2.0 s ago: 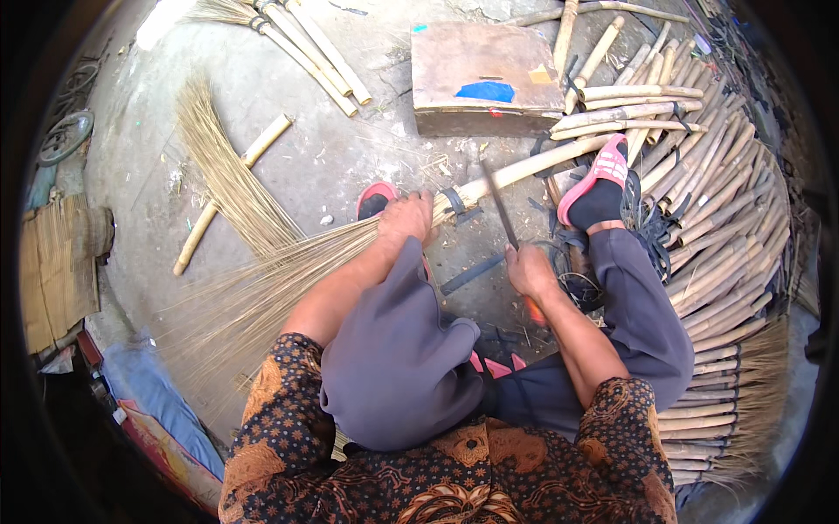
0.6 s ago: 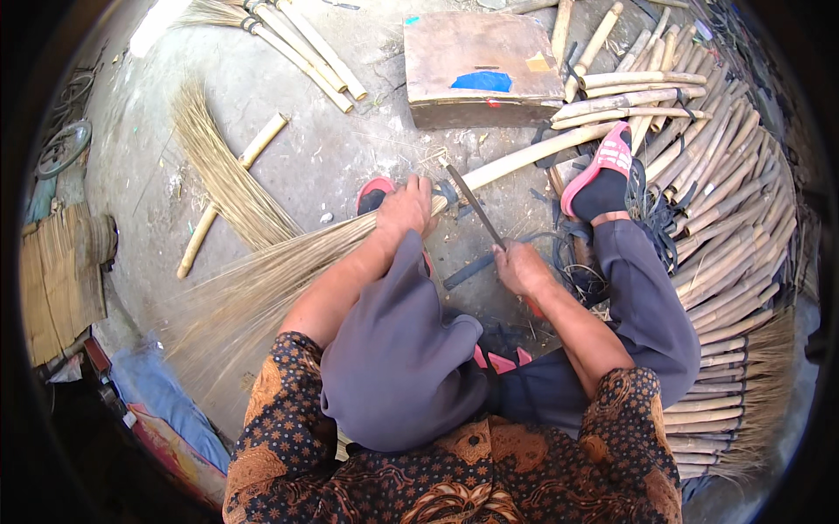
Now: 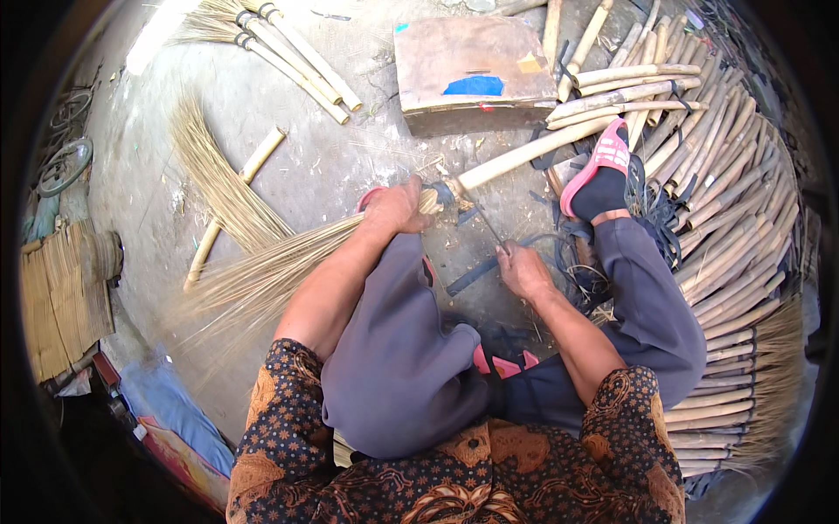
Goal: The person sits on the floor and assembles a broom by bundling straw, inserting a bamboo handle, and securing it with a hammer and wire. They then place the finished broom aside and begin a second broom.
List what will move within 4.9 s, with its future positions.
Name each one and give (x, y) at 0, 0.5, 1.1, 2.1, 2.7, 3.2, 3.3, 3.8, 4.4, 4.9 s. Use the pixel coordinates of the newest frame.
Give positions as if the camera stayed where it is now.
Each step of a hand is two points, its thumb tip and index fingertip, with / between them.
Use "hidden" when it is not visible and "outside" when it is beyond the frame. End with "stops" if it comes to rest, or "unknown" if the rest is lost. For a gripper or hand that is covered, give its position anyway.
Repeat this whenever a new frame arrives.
straw broom with bamboo handle: (430, 199) (425, 208) (420, 235) (429, 236) (421, 231) (427, 225) (429, 222) (439, 219) (437, 218) (432, 220)
knife with orange handle: (498, 241) (510, 241) (523, 229) stops
black rubber strip: hidden hidden hidden hidden hidden hidden hidden hidden (517, 245) (436, 210)
left hand: (430, 224)/(409, 193) (421, 240)/(405, 201) (428, 261)/(409, 219) (427, 264)/(410, 225) (430, 261)/(423, 227) (428, 252)/(411, 217) (427, 249)/(412, 216) (419, 246)/(414, 213) (421, 243)/(413, 216) (427, 241)/(414, 200)
right hand: (498, 248)/(505, 253) (504, 248)/(511, 242) (445, 239)/(432, 215) (438, 254)/(433, 217) (434, 240)/(423, 208) (431, 237)/(426, 206) (433, 233)/(431, 201) (551, 240)/(554, 235) (518, 245)/(518, 248) (442, 216)/(435, 229)

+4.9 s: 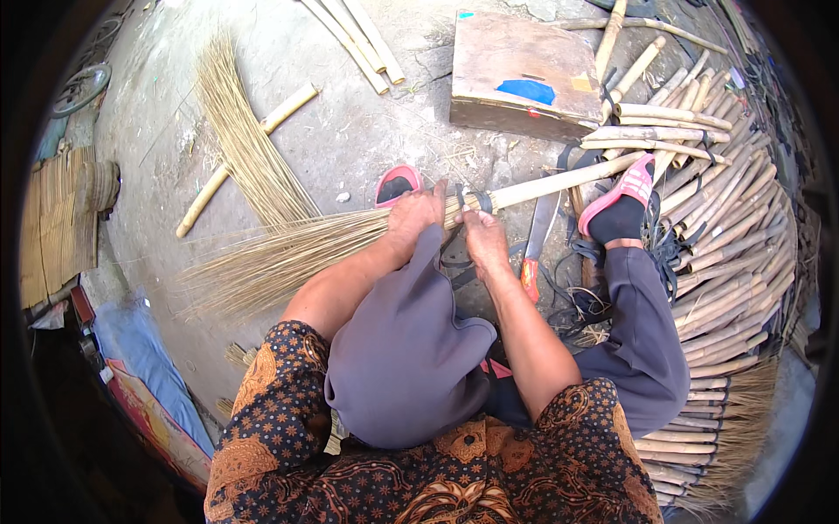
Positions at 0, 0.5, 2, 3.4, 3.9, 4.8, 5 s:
straw broom with bamboo handle: (452, 210) (451, 211) (461, 219) (480, 205) (468, 197) (467, 210) (466, 208)
black rubber strip: (460, 200) (458, 208) (468, 207) (470, 217) (470, 201) (476, 203) (476, 205)
left hand: (443, 229)/(438, 186) (450, 228)/(443, 199) (455, 241)/(448, 207) (459, 237)/(460, 215) (456, 220)/(452, 188) (459, 232)/(451, 198) (462, 228)/(453, 196)
right hand: (464, 208)/(455, 219) (467, 215)/(457, 227) (461, 172)/(468, 194) (482, 213)/(471, 222) (477, 202)/(469, 211) (481, 216)/(473, 224) (479, 221)/(470, 231)

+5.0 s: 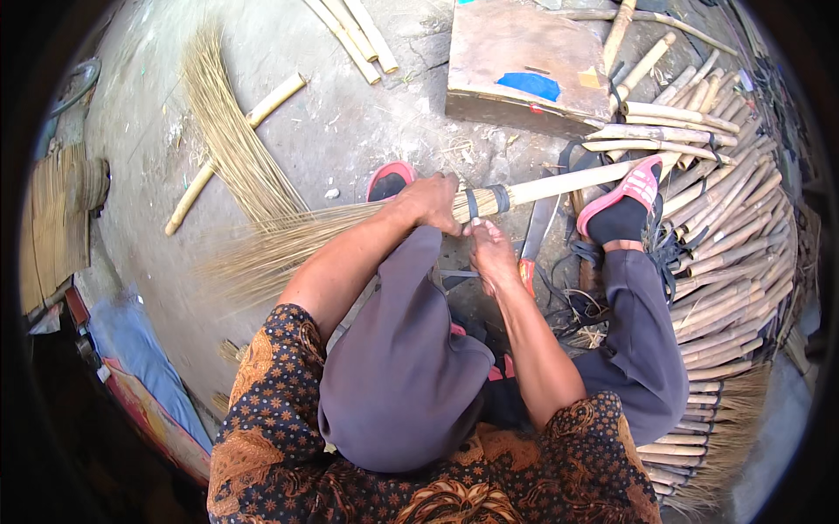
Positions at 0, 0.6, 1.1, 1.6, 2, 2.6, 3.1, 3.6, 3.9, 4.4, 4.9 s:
straw broom with bamboo handle: (461, 206) (464, 198) (492, 205) (481, 198) (459, 204) (477, 206) (477, 205) (425, 224) (379, 256) outside (269, 446)
black rubber strip: (472, 204) (469, 207) (463, 217) (459, 206) (464, 208) (459, 200) (461, 199) (451, 197) (455, 139) (552, 149) (420, 115)
left hand: (456, 227)/(448, 192) (463, 214)/(446, 182) (473, 219)/(460, 215) (460, 223)/(446, 193) (461, 225)/(446, 193) (459, 219)/(440, 188) (463, 222)/(442, 187) (441, 237)/(430, 191) (412, 324)/(430, 234) (339, 289)/(336, 264) (328, 339)/(334, 223)
right hand: (474, 221)/(465, 231) (480, 241)/(467, 250) (471, 239)/(468, 244) (487, 229)/(487, 217) (477, 200)/(486, 199) (464, 229)/(474, 234) (471, 222)/(482, 220) (473, 215)/(469, 176) (476, 190)/(473, 140) (584, 281)/(571, 216) (423, 273)/(426, 231)

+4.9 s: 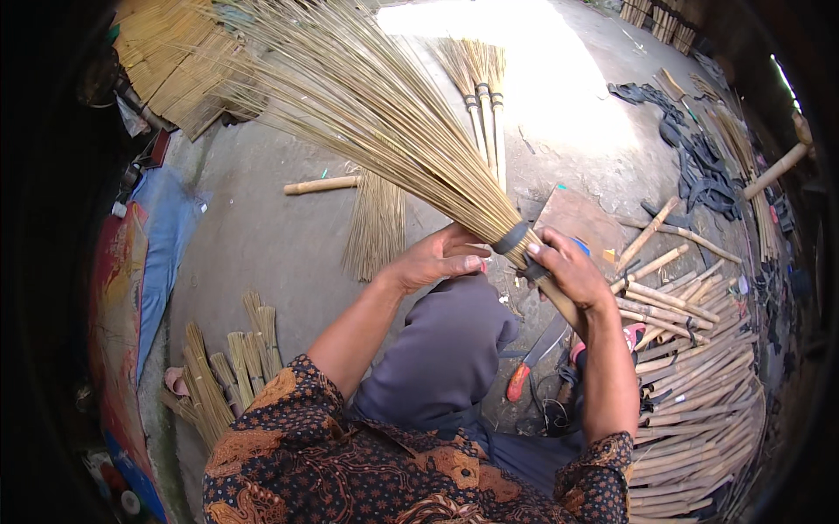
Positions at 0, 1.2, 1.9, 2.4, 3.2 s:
straw broom with bamboo handle: (498, 223) (434, 180) (479, 108) (448, 124) (448, 124)
black rubber strip: (510, 237) (429, 171) (474, 82) (430, 90) hidden
bundle of straw: (378, 216) (378, 216) (378, 216) (378, 216) (390, 193)
left hand: (477, 255)/(487, 230) (446, 165)/(437, 171) (389, 241)/(385, 251) (348, 217)/(322, 222) (398, 209)/(387, 205)
right hand: (527, 249)/(522, 252) (517, 377)/(530, 369) (488, 254)/(500, 258) (528, 314)/(531, 313) (492, 285)/(496, 282)

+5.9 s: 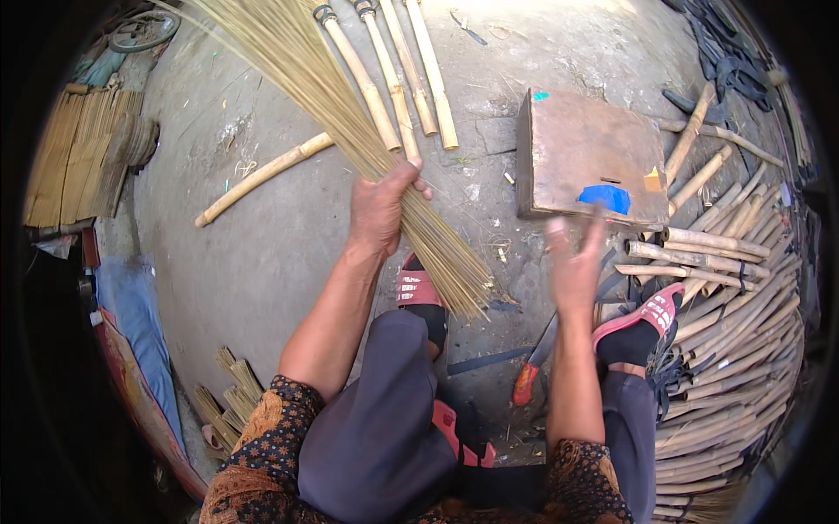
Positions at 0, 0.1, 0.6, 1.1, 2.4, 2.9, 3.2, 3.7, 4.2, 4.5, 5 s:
bundle of straw: (351, 131) (378, 141) (348, 186) (366, 196) (375, 196) (349, 195) (308, 191) (344, 126) (533, 81) (308, 80) (259, 104)
bundle of straw: hidden hidden hidden hidden hidden (515, 161) (708, 219) (656, 223) (671, 210) stops
left hand: (417, 163)/(411, 170) (438, 176)/(437, 184) (395, 218)/(401, 221) (415, 249)/(417, 238) (404, 252)/(411, 245) (387, 229)/(385, 249) (344, 205)/(346, 225) (415, 210)/(402, 221) (484, 214)/(475, 174) (368, 188)/(359, 163) (335, 152)/(334, 161)
right hand: (548, 223)/(598, 205) (447, 280)/(480, 218) (392, 276)/(404, 241) (388, 240)/(405, 238) (401, 240)/(401, 238) (489, 214)/(496, 218) (637, 255)/(635, 260) (609, 255)/(645, 266) (394, 75)/(413, 58) (217, 165)/(239, 124) (312, 187)/(359, 122)

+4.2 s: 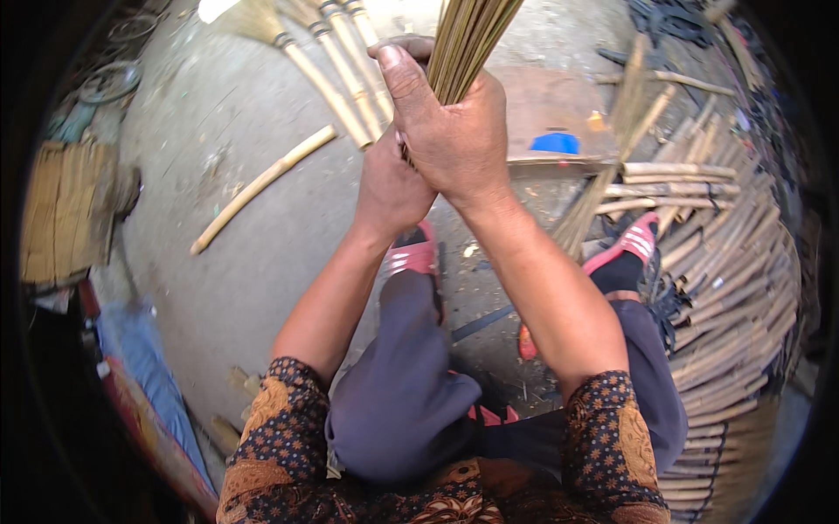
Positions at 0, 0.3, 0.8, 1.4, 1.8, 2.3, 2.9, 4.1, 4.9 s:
bundle of straw: (461, 52) (285, 89) (240, 122) (159, 198) (110, 207) (44, 240) (192, 82) (797, 287) (700, 438)
left hand: (446, 157)/(434, 129) (351, 165)/(341, 147) (318, 148)/(318, 156) (182, 157)/(207, 186) (114, 149)/(152, 185) (105, 160)/(184, 233) (445, 209)/(459, 277) (753, 365)/(715, 377) (499, 215)/(482, 195)
right hand: (368, 51)/(376, 46) (238, 141)/(250, 114) (307, 165)/(337, 113) (477, 234)/(471, 243) (592, 264)/(547, 250) (535, 360)/(642, 330) (448, 379)/(460, 339) (629, 391)/(650, 348) (642, 442)/(636, 446)

